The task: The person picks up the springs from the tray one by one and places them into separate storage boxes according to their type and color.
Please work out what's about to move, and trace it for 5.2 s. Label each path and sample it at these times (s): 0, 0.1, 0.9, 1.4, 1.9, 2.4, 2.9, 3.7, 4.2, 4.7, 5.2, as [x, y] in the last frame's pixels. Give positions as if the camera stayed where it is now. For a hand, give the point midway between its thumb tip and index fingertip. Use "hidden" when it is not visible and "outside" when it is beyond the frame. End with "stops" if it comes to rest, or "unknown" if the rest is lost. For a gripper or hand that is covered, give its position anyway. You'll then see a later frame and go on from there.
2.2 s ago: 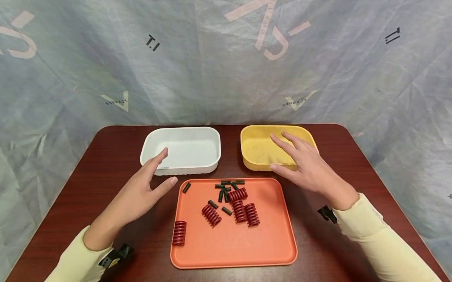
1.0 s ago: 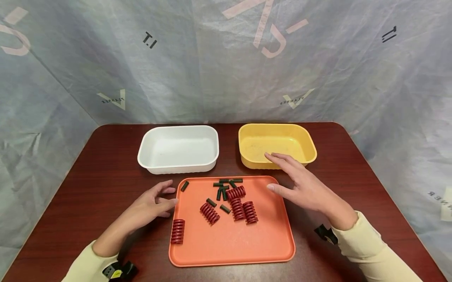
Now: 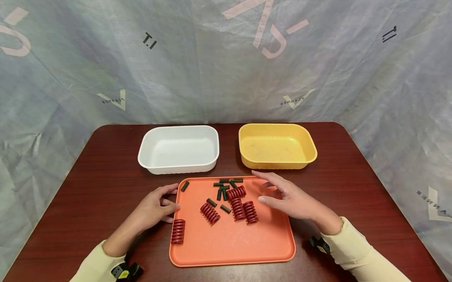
large red spring: [250, 212] [250, 212] [250, 212] [250, 212] [250, 212] [250, 212] [250, 213] [254, 205] [256, 199] [258, 182] [263, 163]
right hand: [257, 186] [256, 188] [253, 192] [252, 196] [250, 200] [247, 205] [247, 212] [252, 206] [255, 199] [259, 179] [263, 158]

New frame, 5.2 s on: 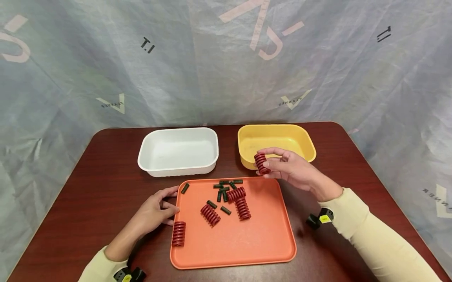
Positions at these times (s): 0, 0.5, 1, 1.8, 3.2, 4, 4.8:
large red spring: [262, 164] [267, 142] [264, 137] [262, 139] [244, 145] stops
right hand: [262, 159] [267, 137] [263, 133] [260, 135] [263, 139] [258, 143] [253, 165]

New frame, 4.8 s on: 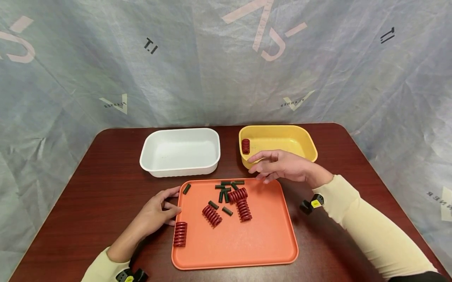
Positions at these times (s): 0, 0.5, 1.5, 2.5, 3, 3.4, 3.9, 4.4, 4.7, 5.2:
large red spring: [238, 195] [238, 195] [237, 194] [240, 189] [244, 177] [249, 163] [259, 147] [265, 142] [266, 140] [263, 143]
right hand: [255, 166] [249, 181] [242, 191] [246, 184] [250, 171] [255, 156] [265, 141] [271, 135] [270, 133] [268, 137]

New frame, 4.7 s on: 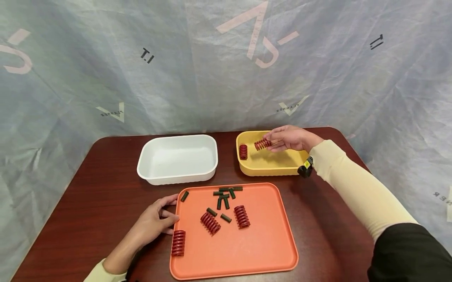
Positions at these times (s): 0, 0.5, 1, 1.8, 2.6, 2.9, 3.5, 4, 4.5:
right hand: [267, 138] [264, 142] [264, 144] [267, 138] [260, 145] [264, 156] [275, 177] [282, 190] [285, 195]

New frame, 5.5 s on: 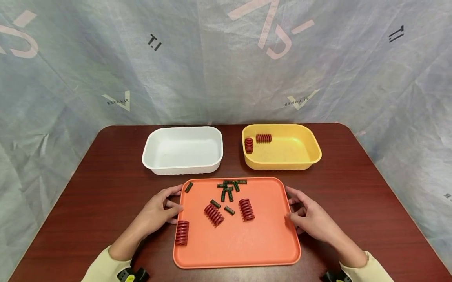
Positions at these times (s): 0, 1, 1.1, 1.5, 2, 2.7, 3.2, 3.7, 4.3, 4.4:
small dark green spring: [189, 187] [189, 187] [189, 187] [189, 187] [189, 187] [193, 186] [198, 188] [200, 191] [202, 189] [200, 185]
left hand: [184, 197] [184, 197] [184, 197] [183, 195] [184, 186] [193, 184] [200, 189] [201, 190] [202, 187] [201, 183]

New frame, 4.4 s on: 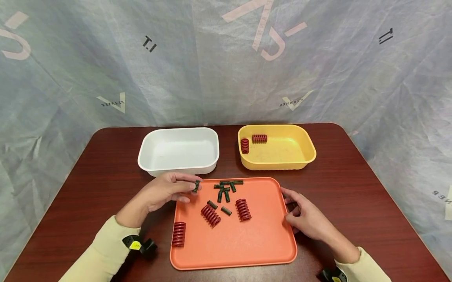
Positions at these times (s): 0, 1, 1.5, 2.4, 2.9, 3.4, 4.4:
small dark green spring: [196, 186] [178, 148] [177, 142] [176, 142] [177, 143] [185, 145] [185, 145]
left hand: [197, 183] [178, 145] [178, 139] [177, 141] [177, 142] [177, 141] [208, 164]

